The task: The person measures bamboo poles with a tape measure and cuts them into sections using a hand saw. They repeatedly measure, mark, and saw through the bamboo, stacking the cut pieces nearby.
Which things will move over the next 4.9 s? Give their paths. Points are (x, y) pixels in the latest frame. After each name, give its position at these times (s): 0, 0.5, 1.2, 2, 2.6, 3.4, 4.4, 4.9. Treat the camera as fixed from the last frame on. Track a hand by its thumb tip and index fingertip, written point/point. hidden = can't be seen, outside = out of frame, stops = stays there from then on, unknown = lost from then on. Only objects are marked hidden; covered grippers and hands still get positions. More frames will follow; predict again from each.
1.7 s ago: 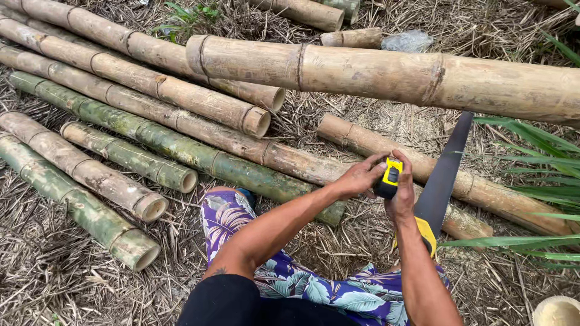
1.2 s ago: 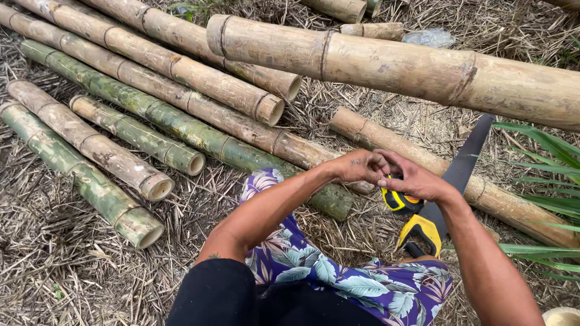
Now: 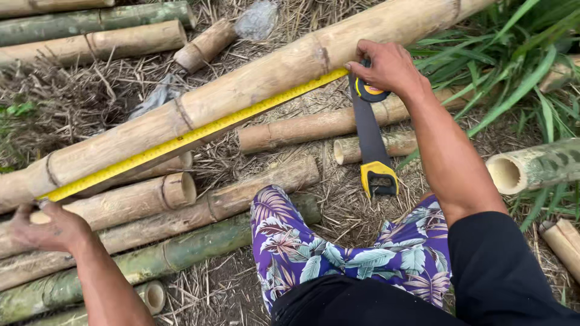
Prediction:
black and yellow tape measure: (372, 86) (390, 76) (394, 78) (385, 145) (361, 204) (348, 175) stops
hand saw with yellow handle: (372, 140) (372, 140) (372, 140) (372, 140) (372, 140) (365, 143) (423, 76) (399, 73)
left hand: (51, 202)/(31, 200) (339, 64)/(316, 26) (343, 61)/(310, 25) (347, 58)/(309, 24) (358, 56)/(321, 29) (352, 52)/(312, 25) (345, 48)/(308, 20) (345, 49)/(308, 21)
right hand: (348, 69)/(363, 62) (362, 53)/(376, 46) (357, 57)/(369, 52) (342, 145)/(337, 140) (344, 188)/(349, 179) (351, 210)/(357, 185) (408, 140)/(406, 137) (382, 140)/(383, 133)

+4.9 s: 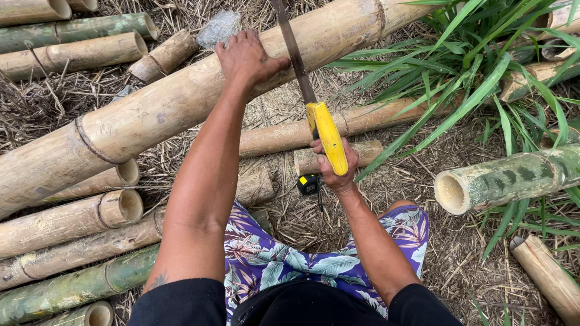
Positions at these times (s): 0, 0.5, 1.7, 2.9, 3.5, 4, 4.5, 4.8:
hand saw with yellow handle: (305, 86) (310, 101) (369, 102) (282, 49) (281, 40) (298, 117) (291, 89) (271, 27)
long thick tan bamboo pole: (246, 71) (246, 71) (246, 74) (240, 77) (243, 81) (232, 80) (237, 82) (236, 87)
left hand: (288, 64)/(253, 38) (284, 57)/(252, 35) (278, 71)/(249, 49) (288, 89)/(254, 31) (284, 100)/(258, 37) (252, 112)/(234, 45) (258, 111)/(241, 51) (262, 109)/(243, 50)
right hand: (321, 154)/(323, 146) (329, 169)/(330, 166) (326, 170)/(329, 165) (320, 136)/(323, 139) (316, 129)/(316, 131) (347, 218)/(345, 214) (337, 190)/(338, 191) (312, 122)/(315, 127)

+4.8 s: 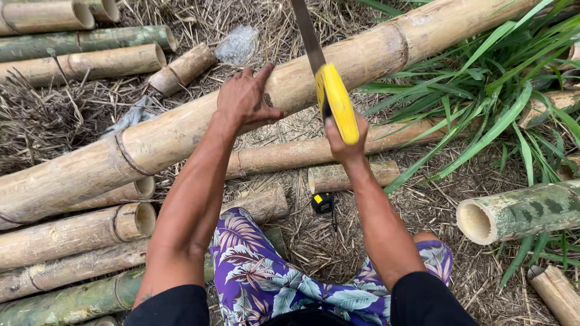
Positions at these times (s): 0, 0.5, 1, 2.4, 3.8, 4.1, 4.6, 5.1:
hand saw with yellow handle: (313, 45) (333, 96) (356, 156) (319, 39) (352, 132) (329, 56) (353, 125) (343, 114)
long thick tan bamboo pole: (263, 96) (268, 87) (270, 91) (277, 97) (271, 94) (276, 96) (280, 98) (273, 96)
left hand: (284, 117)/(269, 59) (289, 118)/(273, 59) (289, 119)/(274, 59) (296, 117)/(282, 66) (293, 116)/(279, 59) (296, 119)/(282, 62) (298, 123)/(281, 69) (292, 120)/(279, 67)
right hand: (334, 133)/(336, 138) (353, 174)/(355, 178) (380, 239)/(378, 233) (335, 103)/(337, 110) (380, 222)/(378, 221) (349, 145)/(352, 150) (362, 189)/(363, 190) (369, 204)/(370, 207)

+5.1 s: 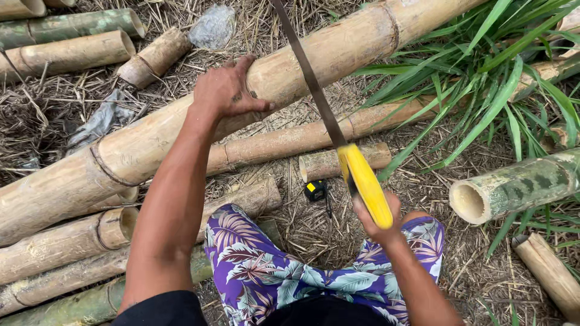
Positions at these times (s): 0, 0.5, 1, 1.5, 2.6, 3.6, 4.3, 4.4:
hand saw with yellow handle: (323, 104) (310, 74) (302, 46) (302, 35) (312, 56) (342, 137) (305, 56) (312, 65)
long thick tan bamboo pole: (248, 89) (251, 91) (250, 86) (255, 85) (262, 94) stops
left hand: (270, 114)/(252, 58) (271, 114)/(251, 58) (273, 114)/(254, 53) (280, 113)/(259, 52) (283, 113)/(261, 61) (280, 113)/(258, 66) stops
right hand: (355, 195)/(356, 197) (340, 158)/(341, 160) (329, 134)/(331, 138) (330, 122)/(333, 125) (338, 140)/(341, 145) (370, 214)/(371, 213) (333, 137)/(335, 143) (341, 154)/(343, 157)

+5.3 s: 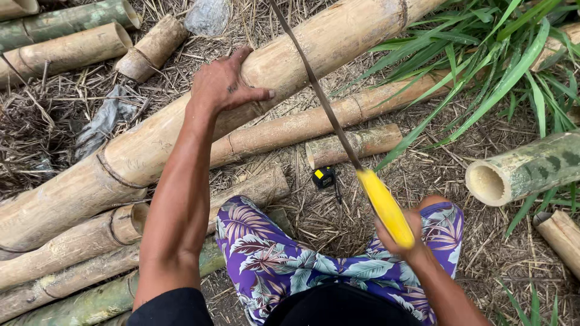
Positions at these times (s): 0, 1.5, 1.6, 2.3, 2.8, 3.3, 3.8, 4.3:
hand saw with yellow handle: (335, 125) (328, 109) (354, 157) (352, 163) (291, 53) (278, 44) (333, 119) (299, 60)
long thick tan bamboo pole: (246, 83) (248, 89) (247, 92) (250, 105) (255, 113) (264, 105) stops
left hand: (272, 105)/(247, 53) (273, 105)/(249, 58) (269, 107)/(247, 60) (271, 113)/(251, 71) (272, 112)/(254, 84) (284, 134)/(261, 76) (280, 134)/(261, 78) (278, 128)/(257, 82)
right hand: (368, 207)/(368, 201) (366, 202)/(368, 199) (396, 253)/(394, 244) (390, 243)/(390, 235) (323, 123)/(324, 122) (326, 97)/(329, 99) (380, 211)/(380, 207) (323, 125)/(326, 125)

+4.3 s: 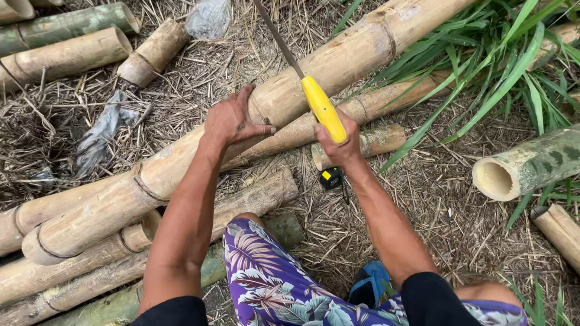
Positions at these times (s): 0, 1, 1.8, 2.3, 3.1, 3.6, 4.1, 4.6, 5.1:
hand saw with yellow handle: (294, 63) (345, 167) (295, 73) (319, 129) (306, 121) (320, 153) (331, 178) (325, 164) (316, 155)
left hand: (274, 135)/(250, 85) (269, 133)/(244, 84) (267, 132)/(247, 85) (258, 138)/(241, 95) (280, 133)/(263, 83) (277, 134)/(259, 83) (278, 134)/(260, 85) (263, 133)/(241, 86) (272, 136)/(257, 85)
right hand: (321, 131)/(324, 130) (391, 255)/(391, 237) (312, 134)/(314, 131) (346, 222)/(349, 215) (331, 202)/(334, 198) (356, 246)/(355, 228) (376, 284)/(374, 267) (359, 259)/(353, 236) (344, 248)/(343, 237)

